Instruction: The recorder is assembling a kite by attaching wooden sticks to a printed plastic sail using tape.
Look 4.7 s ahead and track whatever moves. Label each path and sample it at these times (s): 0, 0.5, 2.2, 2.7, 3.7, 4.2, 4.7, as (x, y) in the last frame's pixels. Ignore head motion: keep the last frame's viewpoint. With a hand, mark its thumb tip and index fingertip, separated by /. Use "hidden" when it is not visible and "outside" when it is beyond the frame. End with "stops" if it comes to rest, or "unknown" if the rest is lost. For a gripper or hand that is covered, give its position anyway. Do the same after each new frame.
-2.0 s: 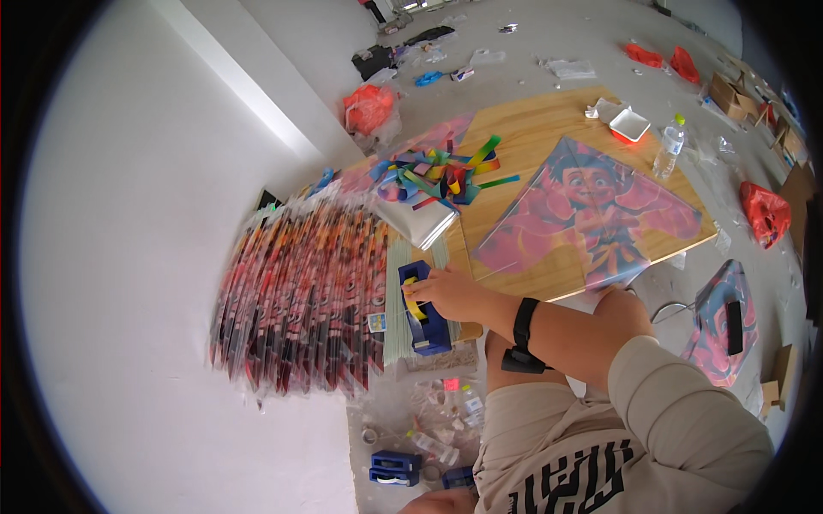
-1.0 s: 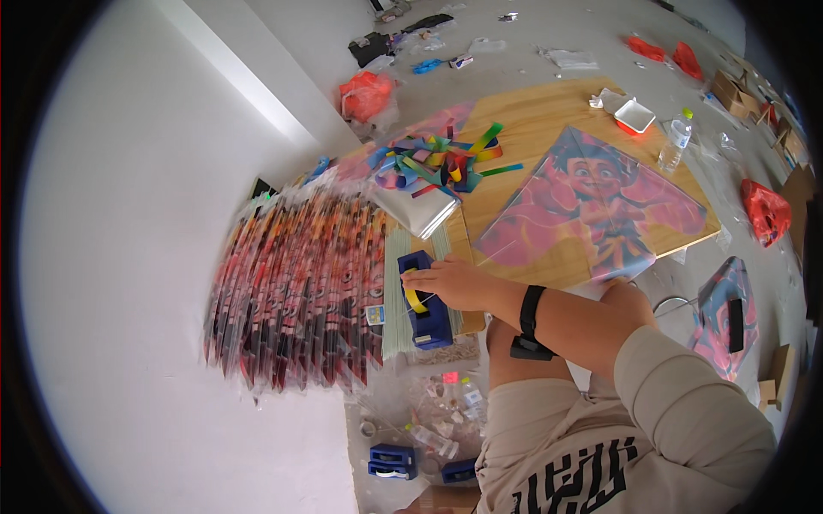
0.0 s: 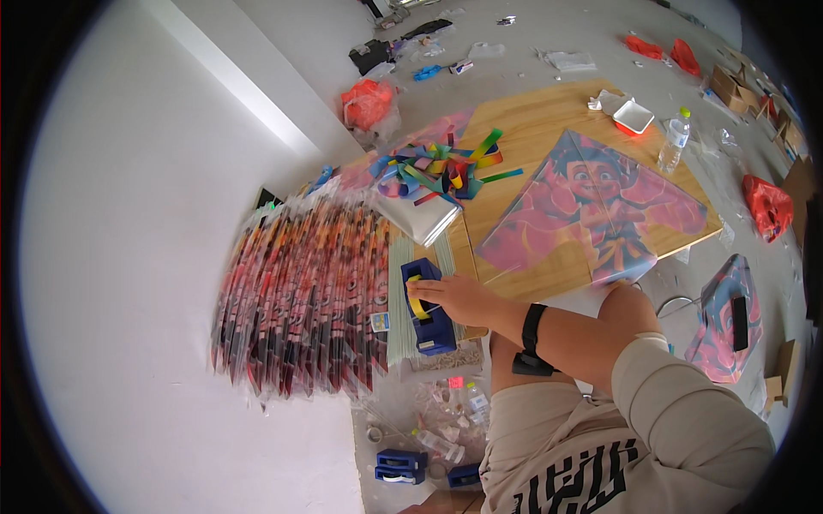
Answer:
left hand: (431, 510)/(456, 498) (441, 506)/(458, 499) (450, 467)/(458, 466) (444, 456)/(454, 443) (440, 415)/(458, 395) (449, 407)/(460, 389) (432, 384)/(443, 370)
right hand: (443, 300)/(411, 292) (445, 286)/(415, 276) (449, 296)/(416, 293) (448, 297)/(419, 286) (440, 298)/(413, 292) (440, 298)/(415, 290) (441, 284)/(421, 275)

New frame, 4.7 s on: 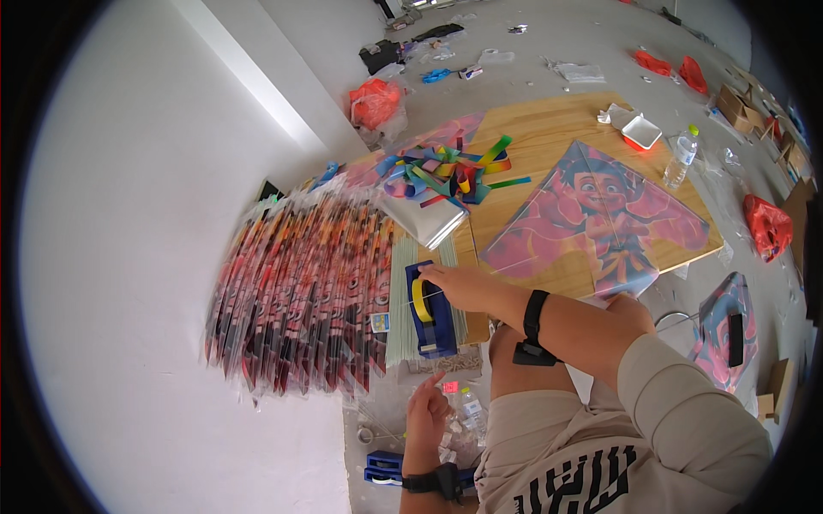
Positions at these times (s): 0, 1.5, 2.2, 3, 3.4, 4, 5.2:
thin pale kite stick: (473, 281) (459, 296) (620, 365) (672, 378) (663, 363) (688, 303) (654, 349)
left hand: (431, 387)/(443, 374) (434, 375)/(431, 373) (563, 425)/(571, 389) (635, 389)/(642, 373) (629, 367)/(631, 357) (607, 365)/(598, 328) (508, 431)/(489, 385)
right hand: (445, 287)/(425, 278) (442, 298)/(414, 288) (578, 396)/(568, 383) (642, 399)/(645, 395) (637, 378)/(636, 375) (689, 325)/(660, 337) (585, 400)/(567, 397)

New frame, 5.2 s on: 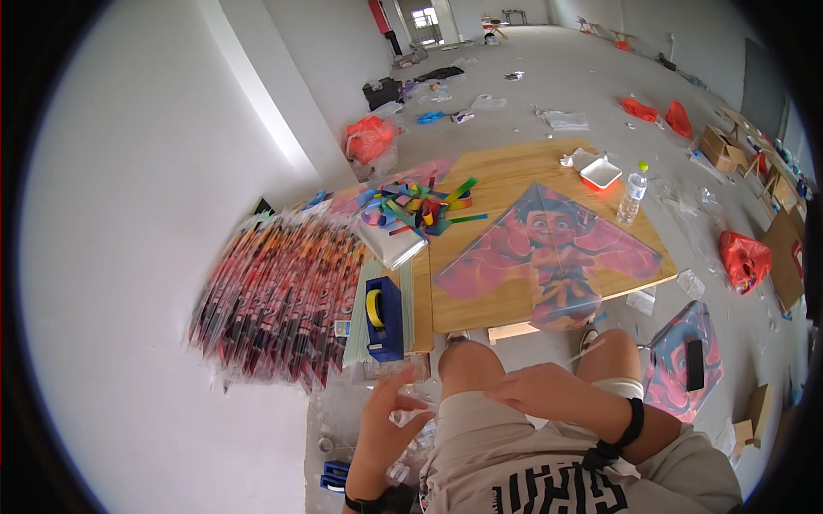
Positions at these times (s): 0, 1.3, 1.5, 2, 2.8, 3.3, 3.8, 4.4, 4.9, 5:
left hand: (429, 417)/(411, 370) (345, 371)/(314, 356) (360, 365)/(326, 346) (514, 399)/(491, 345) (416, 329)/(408, 331) (403, 329)/(402, 331) (392, 357)/(382, 355) (448, 344)/(447, 353) (553, 303)/(549, 309) (556, 299)/(552, 305)
right hand: (506, 401)/(489, 396) (561, 371)/(550, 362) (566, 373)/(555, 363) (520, 378)/(513, 369) (559, 366)/(551, 364) (551, 369)/(546, 365) (545, 371)/(541, 368) (545, 371)/(540, 368) (577, 363)/(567, 362) (582, 361)/(573, 360)

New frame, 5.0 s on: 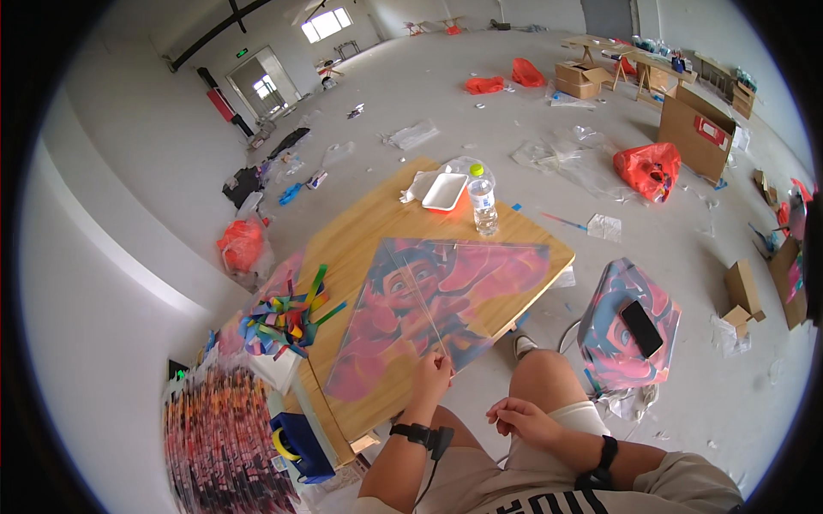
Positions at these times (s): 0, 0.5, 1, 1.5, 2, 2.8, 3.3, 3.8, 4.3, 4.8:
thin pale kite stick: (426, 308) (427, 295) (430, 294) (432, 292) (433, 292) (434, 291) (436, 292) (440, 300) stops
left hand: (448, 357)/(449, 363) (451, 329)/(443, 305) (450, 323)/(444, 300) (447, 321)/(439, 299) (447, 321)/(440, 298) (453, 325)/(443, 298) (452, 322)/(439, 295) (477, 378)/(475, 364) (466, 445)/(462, 437) (426, 450)/(420, 443)
right hand: (499, 413)/(489, 416) (509, 405)/(500, 408) (513, 402)/(503, 404) (511, 403)/(500, 405) (511, 401)/(499, 405) (511, 401)/(499, 405) (511, 402)/(502, 405) (502, 405)/(489, 403) (480, 445)/(465, 440) (450, 456)/(442, 441)

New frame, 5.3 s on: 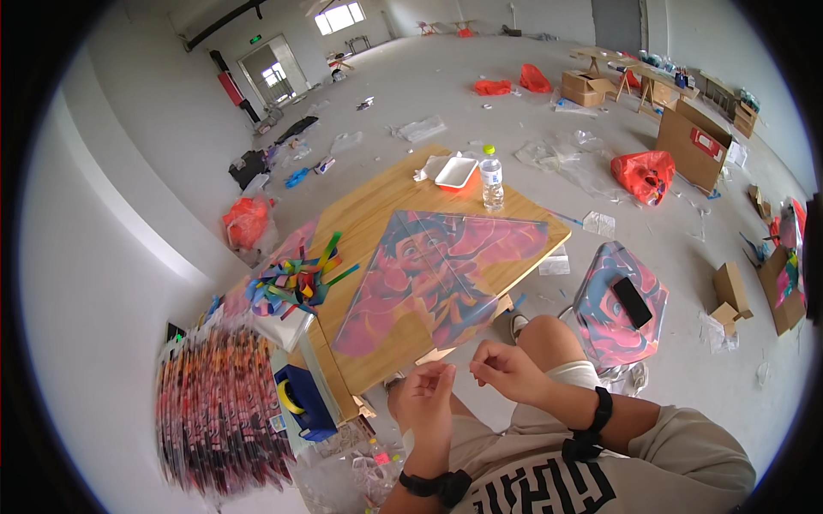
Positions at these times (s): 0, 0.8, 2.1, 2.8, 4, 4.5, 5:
pink cartoon-printed kite sail: (435, 274) (435, 274) (435, 274) (435, 274) (435, 274) (435, 274) (431, 257)
thin pale kite stick: (447, 270) (447, 270) (447, 270) (447, 270) (447, 270) (447, 270) (441, 253)
left hand: (449, 370)/(435, 357) (436, 260)/(433, 262) (435, 263)/(431, 246) (360, 362)/(347, 345) (416, 401)/(416, 388) (476, 316)/(451, 298) (469, 302)/(444, 285)
right hand: (470, 369)/(478, 371) (453, 258)/(461, 259) (443, 261)/(438, 244) (656, 302)/(631, 326) (513, 359)/(507, 355) (517, 362)/(509, 359) (526, 351)/(517, 348)

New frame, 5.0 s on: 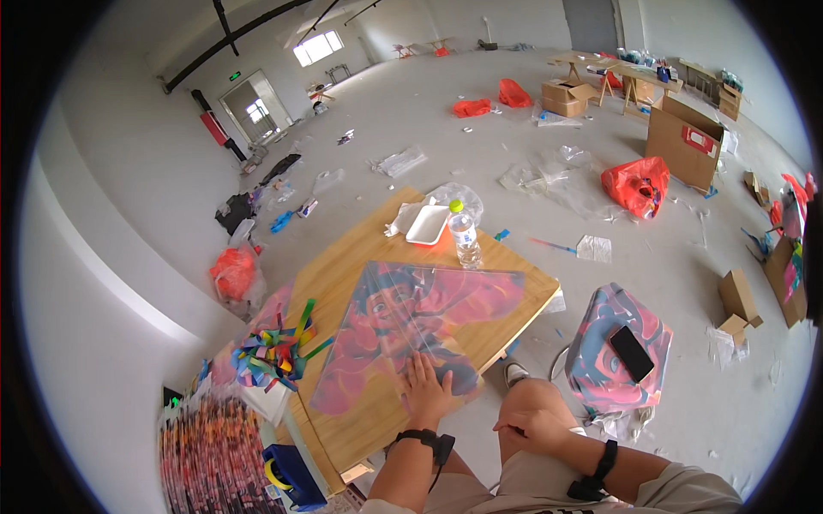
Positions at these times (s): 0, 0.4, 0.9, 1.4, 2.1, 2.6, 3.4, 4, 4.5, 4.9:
pink cartoon-printed kite sail: (406, 325) (396, 342) (389, 338) (379, 345) (365, 349) (366, 345) stops
thin pale kite stick: (417, 320) (407, 337) (399, 333) (388, 338) (373, 343) (374, 338) (381, 338) (387, 334) (385, 330) hidden
left hand: (449, 373)/(422, 355) (445, 392)/(416, 375) (429, 379)/(401, 363) (396, 429)/(383, 414) (347, 457)/(347, 450) (366, 414)/(346, 399) (356, 418)/(335, 405) (357, 416)/(340, 404) stops
right hand: (507, 434)/(498, 431) (509, 431)/(501, 426) (507, 433)/(499, 429) (505, 432)/(501, 431) (495, 429)/(489, 428) (492, 433)/(486, 431) (457, 410)/(443, 392) (450, 341)/(444, 317) (447, 347)/(435, 327) (479, 400)/(472, 391)

